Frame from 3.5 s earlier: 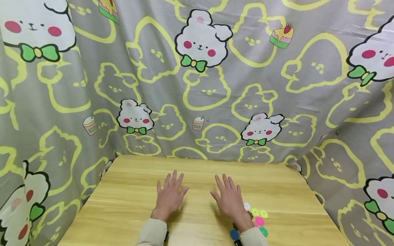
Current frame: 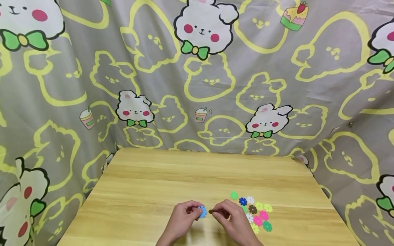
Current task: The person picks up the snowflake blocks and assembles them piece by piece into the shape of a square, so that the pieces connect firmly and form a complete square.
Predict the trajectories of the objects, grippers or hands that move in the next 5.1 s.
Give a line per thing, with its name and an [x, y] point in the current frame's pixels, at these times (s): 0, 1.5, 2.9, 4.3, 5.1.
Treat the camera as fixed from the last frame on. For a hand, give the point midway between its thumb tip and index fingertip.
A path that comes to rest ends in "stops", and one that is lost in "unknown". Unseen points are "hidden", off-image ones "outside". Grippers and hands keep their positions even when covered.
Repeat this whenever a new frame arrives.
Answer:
light blue snowflake block: [203, 212] [202, 212] [196, 210] [193, 209] [193, 209]
brown snowflake block: [212, 212] [209, 210] [202, 209] [199, 209] [199, 209]
left hand: [204, 211] [204, 210] [198, 208] [195, 206] [194, 207]
right hand: [213, 215] [210, 213] [225, 215] [240, 225] [237, 222]

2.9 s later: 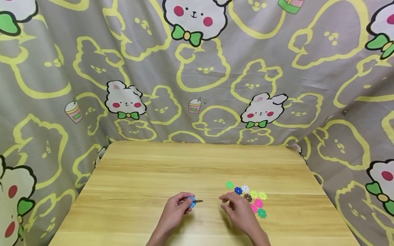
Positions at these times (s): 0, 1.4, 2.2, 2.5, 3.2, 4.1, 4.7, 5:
brown snowflake block: hidden [237, 208] [235, 206] [227, 201] [211, 200] [205, 203] stops
right hand: [221, 205] [235, 214] [233, 211] [225, 204] [209, 201] [204, 203] stops

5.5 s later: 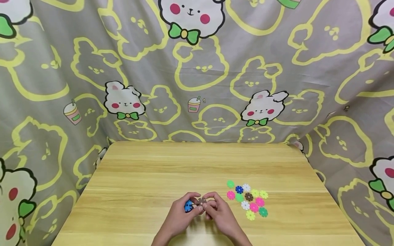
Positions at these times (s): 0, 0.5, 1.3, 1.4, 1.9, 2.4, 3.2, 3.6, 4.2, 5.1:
white snowflake block: [245, 205] [245, 205] [245, 205] [245, 205] [245, 205] [244, 205] [223, 199] [215, 199] [209, 201] [209, 200]
right hand: [202, 204] [216, 202] [249, 212] [249, 213] [249, 212] [246, 210] [222, 202] [214, 203] [208, 206] [208, 206]

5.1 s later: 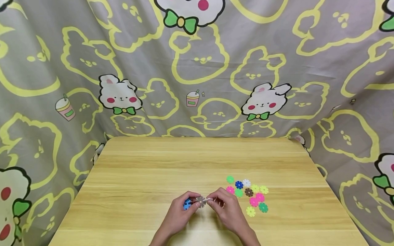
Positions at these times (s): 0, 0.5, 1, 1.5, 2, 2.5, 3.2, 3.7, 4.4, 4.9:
yellow snowflake block: [251, 211] [251, 211] [251, 211] [251, 211] [251, 211] [251, 211] [252, 212] [234, 200] [216, 198] [213, 198]
right hand: [207, 203] [211, 204] [225, 201] [247, 206] [252, 212] [250, 214] [249, 214] [233, 199] [215, 197] [211, 196]

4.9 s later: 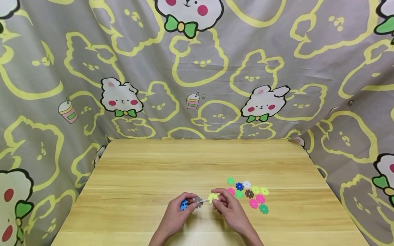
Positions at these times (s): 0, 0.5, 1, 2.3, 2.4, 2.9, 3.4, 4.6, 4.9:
light blue snowflake block: [184, 205] [185, 205] [186, 205] [193, 233] [192, 233] [186, 229] stops
brown snowflake block: [191, 204] [191, 204] [193, 202] [194, 225] [193, 224] [187, 220] stops
brown snowflake block: [198, 202] [199, 202] [200, 200] [197, 216] [195, 214] [189, 210] stops
white snowflake block: [204, 200] [204, 201] [206, 198] [197, 206] [196, 205] [190, 201] stops
yellow snowflake block: [213, 198] [212, 199] [213, 195] [200, 198] [199, 197] [191, 193] stops
left hand: [198, 202] [199, 203] [200, 202] [199, 203] [197, 202] [191, 196] stops
right hand: [212, 198] [211, 199] [211, 194] [205, 197] [207, 197] [237, 196] [264, 204] [261, 210] [259, 208]

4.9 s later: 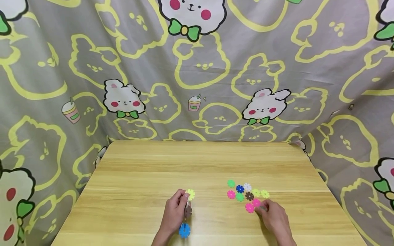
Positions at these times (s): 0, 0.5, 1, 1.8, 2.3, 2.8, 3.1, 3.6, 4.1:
dark green snowflake block: [262, 207] [237, 197] [217, 197] [202, 197] [200, 198] [202, 200] [201, 198] [199, 197] [196, 194]
right hand: [260, 211] [238, 201] [217, 200] [202, 201] [201, 202] [202, 203] [201, 203] [210, 201] [232, 197]

